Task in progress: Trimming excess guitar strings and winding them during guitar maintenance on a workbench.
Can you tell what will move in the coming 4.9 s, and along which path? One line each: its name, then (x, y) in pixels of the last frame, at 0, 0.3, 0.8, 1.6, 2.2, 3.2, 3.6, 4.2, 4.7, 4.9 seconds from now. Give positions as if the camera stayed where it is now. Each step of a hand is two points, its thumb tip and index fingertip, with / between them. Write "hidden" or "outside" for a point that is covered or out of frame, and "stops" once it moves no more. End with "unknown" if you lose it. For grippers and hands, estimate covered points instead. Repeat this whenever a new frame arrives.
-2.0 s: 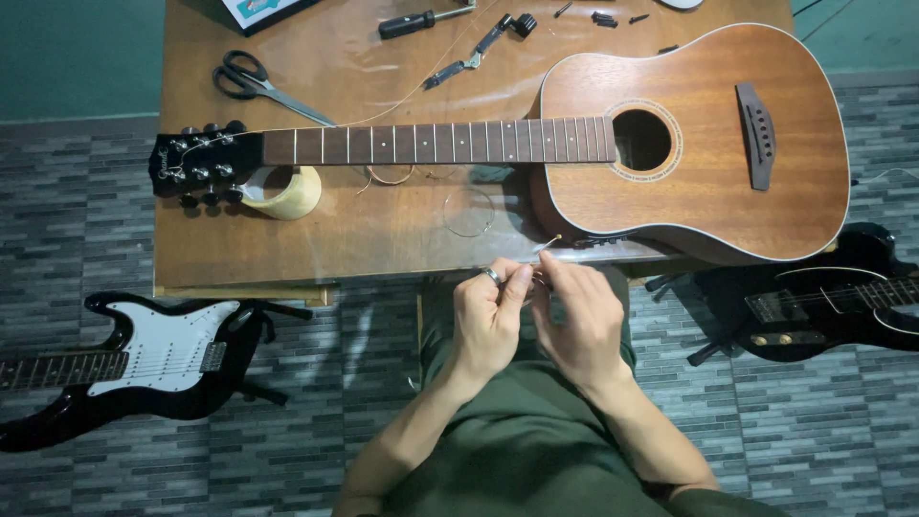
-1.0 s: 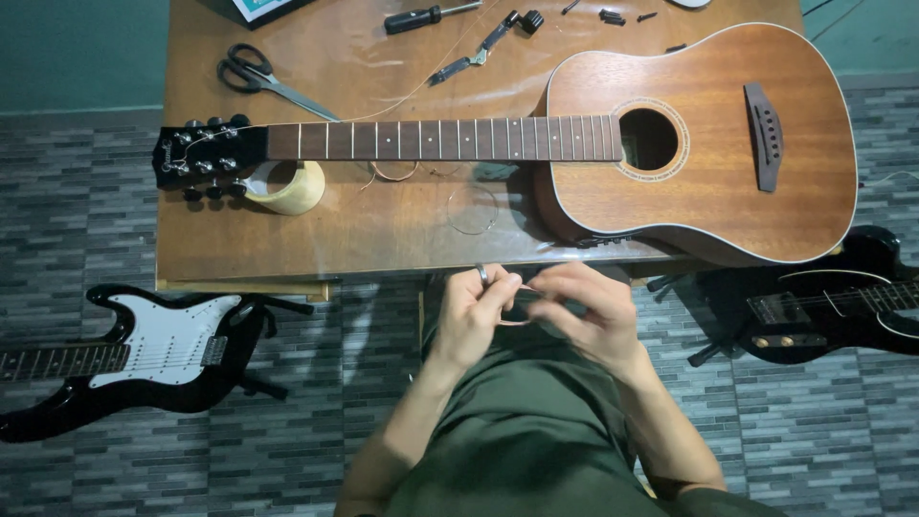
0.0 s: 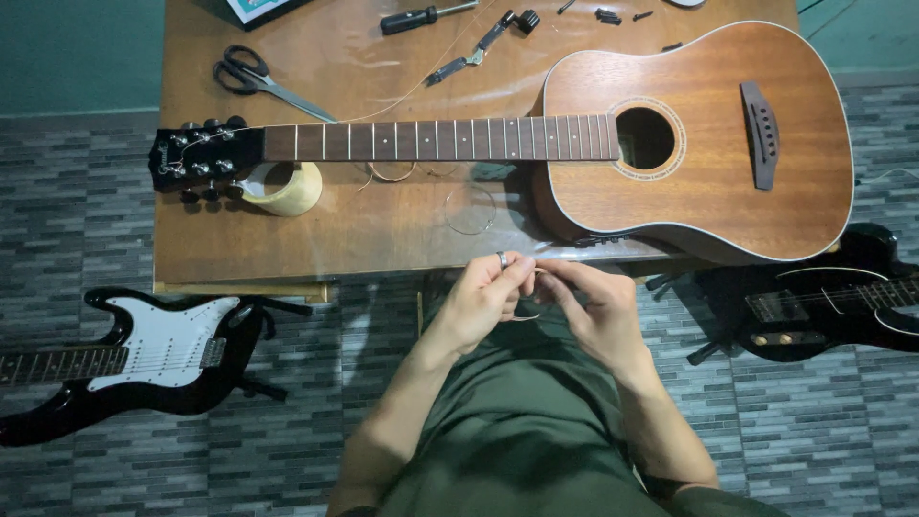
coiled bronze guitar string: (521, 293) (543, 289) (559, 284) (564, 328) (556, 320) (542, 304) (555, 296) (544, 299) (564, 335) (555, 315)
left hand: (529, 256)/(530, 291) (516, 252)/(546, 273) (526, 291)/(549, 286) (532, 283)/(506, 321) (525, 276)/(514, 315) (518, 265)/(515, 306) (524, 264)/(520, 307) (532, 284)/(539, 275) (544, 318)/(543, 330) (535, 295)/(543, 311)
right hand: (544, 276)/(534, 265) (574, 265)/(560, 266) (584, 257)/(567, 263) (577, 287)/(571, 309) (576, 273)/(570, 269) (548, 305)/(542, 303) (580, 276)/(551, 286) (543, 290)/(548, 280) (559, 316)/(557, 314) (554, 300)/(553, 297)

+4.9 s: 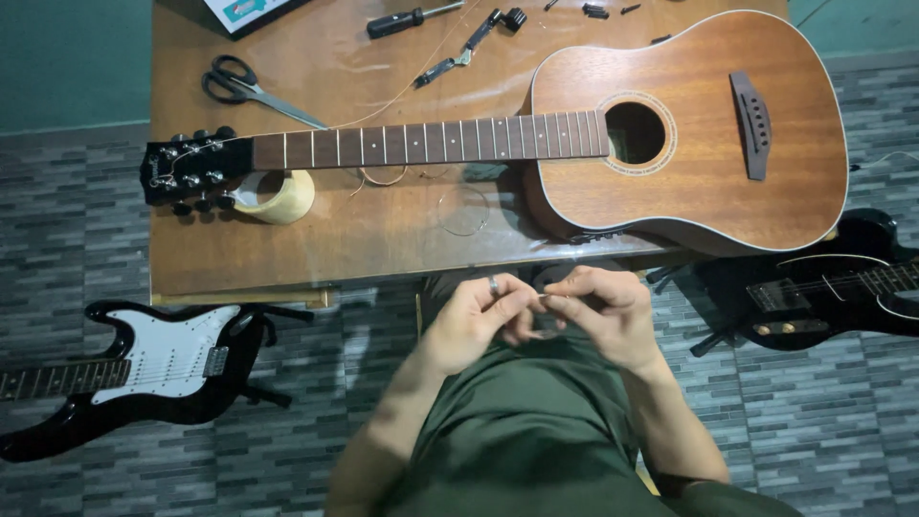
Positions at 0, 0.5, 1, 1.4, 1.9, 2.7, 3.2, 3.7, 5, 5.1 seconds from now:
coiled bronze guitar string: (536, 317) (540, 301) (534, 309) (535, 314) (530, 275) (435, 224) (432, 192) stops
long thin guitar string: (383, 108) (383, 108) (383, 108) (383, 108) (383, 108) (383, 108) (383, 108) (315, 112) (582, 224) (582, 225)
left hand: (529, 293)/(537, 309) (512, 275)/(525, 302) (530, 282)/(536, 282) (520, 271)/(533, 300) (494, 264)/(515, 262) (327, 273)/(335, 263) (298, 279)/(302, 275) (143, 181)/(122, 166) (640, 343)/(639, 328) (658, 365)/(650, 361)
right hand: (547, 298)/(546, 295) (598, 255)/(552, 252) (544, 280)/(538, 276) (546, 276)/(540, 283) (558, 255)/(543, 249) (403, 219)/(401, 223) (354, 197)/(364, 198) (163, 153)/(156, 126) (663, 327)/(659, 332) (696, 341)/(683, 342)

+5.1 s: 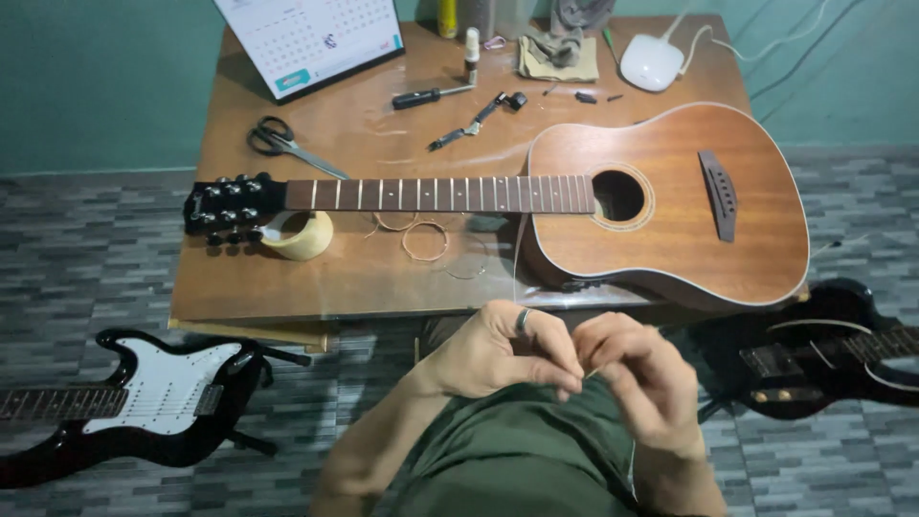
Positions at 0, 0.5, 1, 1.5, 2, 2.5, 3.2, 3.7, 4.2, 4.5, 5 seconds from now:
long thin guitar string: (517, 256) (574, 291) (530, 265) (489, 240) (557, 274) (604, 273) (635, 277) (524, 254) (545, 268) (546, 256) (556, 271)
left hand: (575, 384)/(569, 381) (580, 332)/(569, 340) (579, 331)/(576, 336) (600, 337)/(600, 335) (579, 374)/(579, 372) (571, 371)/(572, 369) (564, 381)/(553, 378) (584, 364)/(577, 351) (580, 361)/(584, 346) (564, 354)/(577, 347) (556, 358)/(564, 352)
right hand: (610, 365)/(602, 367) (603, 372)/(597, 373) (590, 342)/(581, 349) (611, 327)/(600, 334) (584, 358)/(575, 354) (587, 365)/(578, 363) (590, 394)/(578, 396) (599, 347)/(588, 365) (601, 346)/(592, 355) (593, 346)/(582, 362) (582, 354)/(579, 365)

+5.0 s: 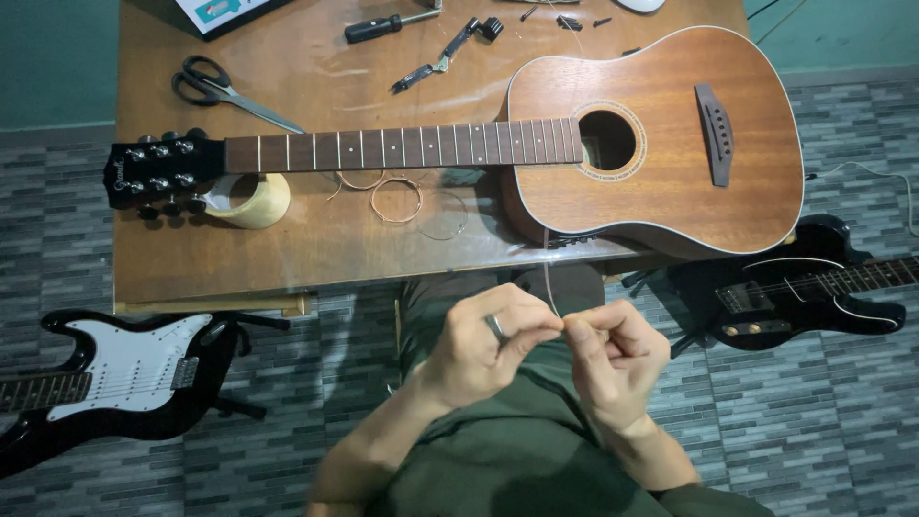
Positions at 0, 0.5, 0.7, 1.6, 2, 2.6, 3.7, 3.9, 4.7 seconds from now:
long thin guitar string: (547, 230) (580, 215) (578, 216) (538, 217) (573, 226) (604, 198) (569, 221) (623, 228) (610, 217)
left hand: (548, 331)/(557, 324) (552, 333)/(558, 326) (555, 328)/(566, 337) (572, 340)/(568, 321) (546, 320)/(547, 326) (542, 315)/(546, 324) (562, 320)/(569, 325) (547, 311)/(561, 329) (561, 316)/(562, 328)
right hand: (576, 322)/(573, 333) (584, 334)/(580, 329) (586, 339)/(581, 335) (584, 327)/(580, 325) (570, 322)/(571, 315) (575, 316)/(577, 316) (581, 331)/(578, 328) (586, 349)/(565, 333) (587, 335)/(576, 324)

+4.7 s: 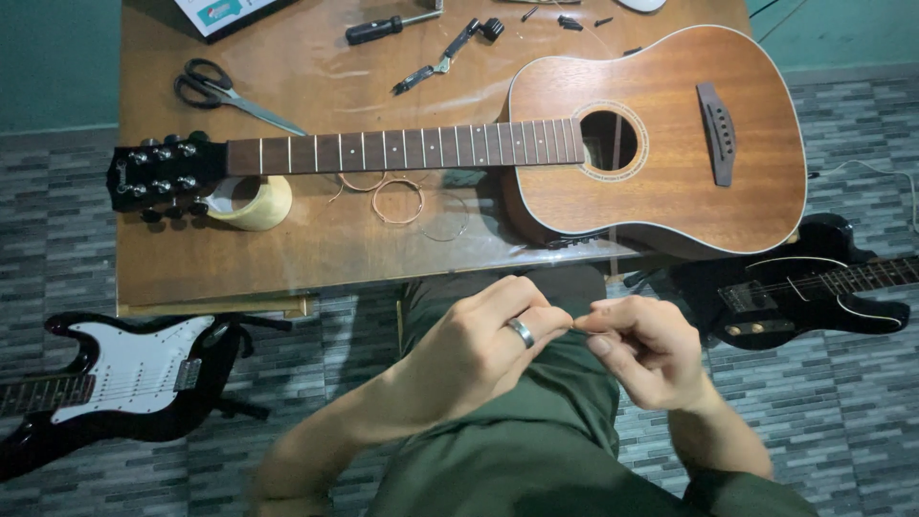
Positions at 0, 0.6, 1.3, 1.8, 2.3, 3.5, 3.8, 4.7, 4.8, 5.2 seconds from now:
long thin guitar string: (613, 215) (519, 209) (601, 216) (549, 224) (541, 230) (507, 226) (553, 226) (557, 217) (555, 218) (587, 221)
left hand: (563, 315)/(565, 327) (575, 331)/(575, 316) (542, 321)/(555, 323) (567, 346)/(571, 336) (562, 358)/(573, 354) (567, 363)/(568, 358) (562, 359)/(559, 362) (569, 346)/(571, 344) (565, 343)/(567, 346) (563, 349)/(554, 347)
right hand: (590, 334)/(578, 323) (613, 312)/(613, 304) (568, 334)/(569, 316) (592, 345)/(591, 340) (586, 360)/(578, 369) (596, 372)/(595, 369) (593, 362)/(585, 359) (572, 335)/(573, 345) (580, 337)/(578, 337) (592, 351)/(608, 335)

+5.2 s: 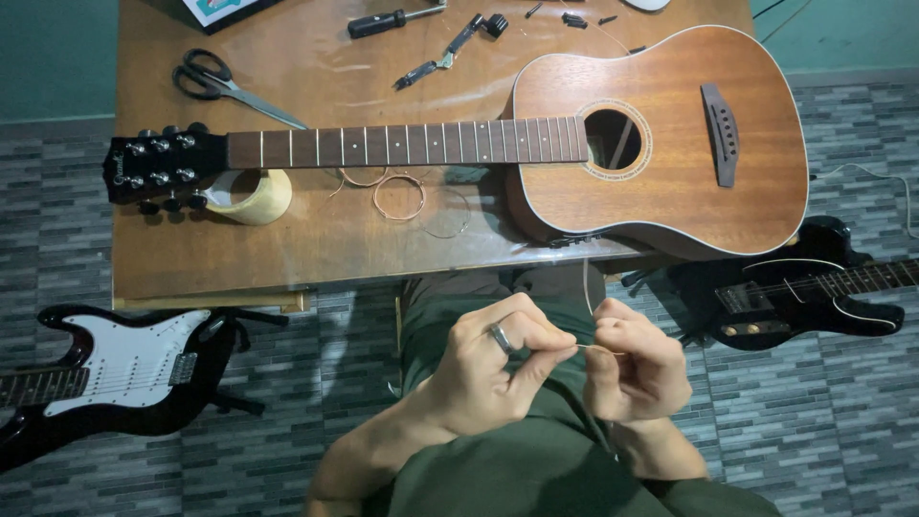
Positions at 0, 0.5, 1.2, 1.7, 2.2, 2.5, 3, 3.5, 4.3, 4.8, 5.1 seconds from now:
long thin guitar string: (595, 218) (637, 224) (541, 226) (565, 216) (594, 218) (604, 217) (557, 217) (584, 214) (600, 202) (588, 202) (597, 202)
left hand: (569, 347)/(560, 345) (575, 346)/(571, 340) (558, 350)/(554, 344) (554, 342)/(552, 339) (573, 348)/(566, 347) (563, 343)/(565, 340) (587, 361)/(586, 324) (574, 324)/(573, 312) (538, 309)/(554, 311) (552, 295)/(560, 298) (561, 306)/(563, 305)
right hand: (597, 349)/(614, 333) (589, 340)/(601, 337) (597, 363)/(592, 340) (597, 348)/(595, 333) (601, 346)/(600, 342) (581, 334)/(574, 340) (613, 332)/(612, 336) (602, 309)/(601, 305) (573, 293)/(568, 287) (575, 299)/(560, 289) (585, 303)/(572, 320)

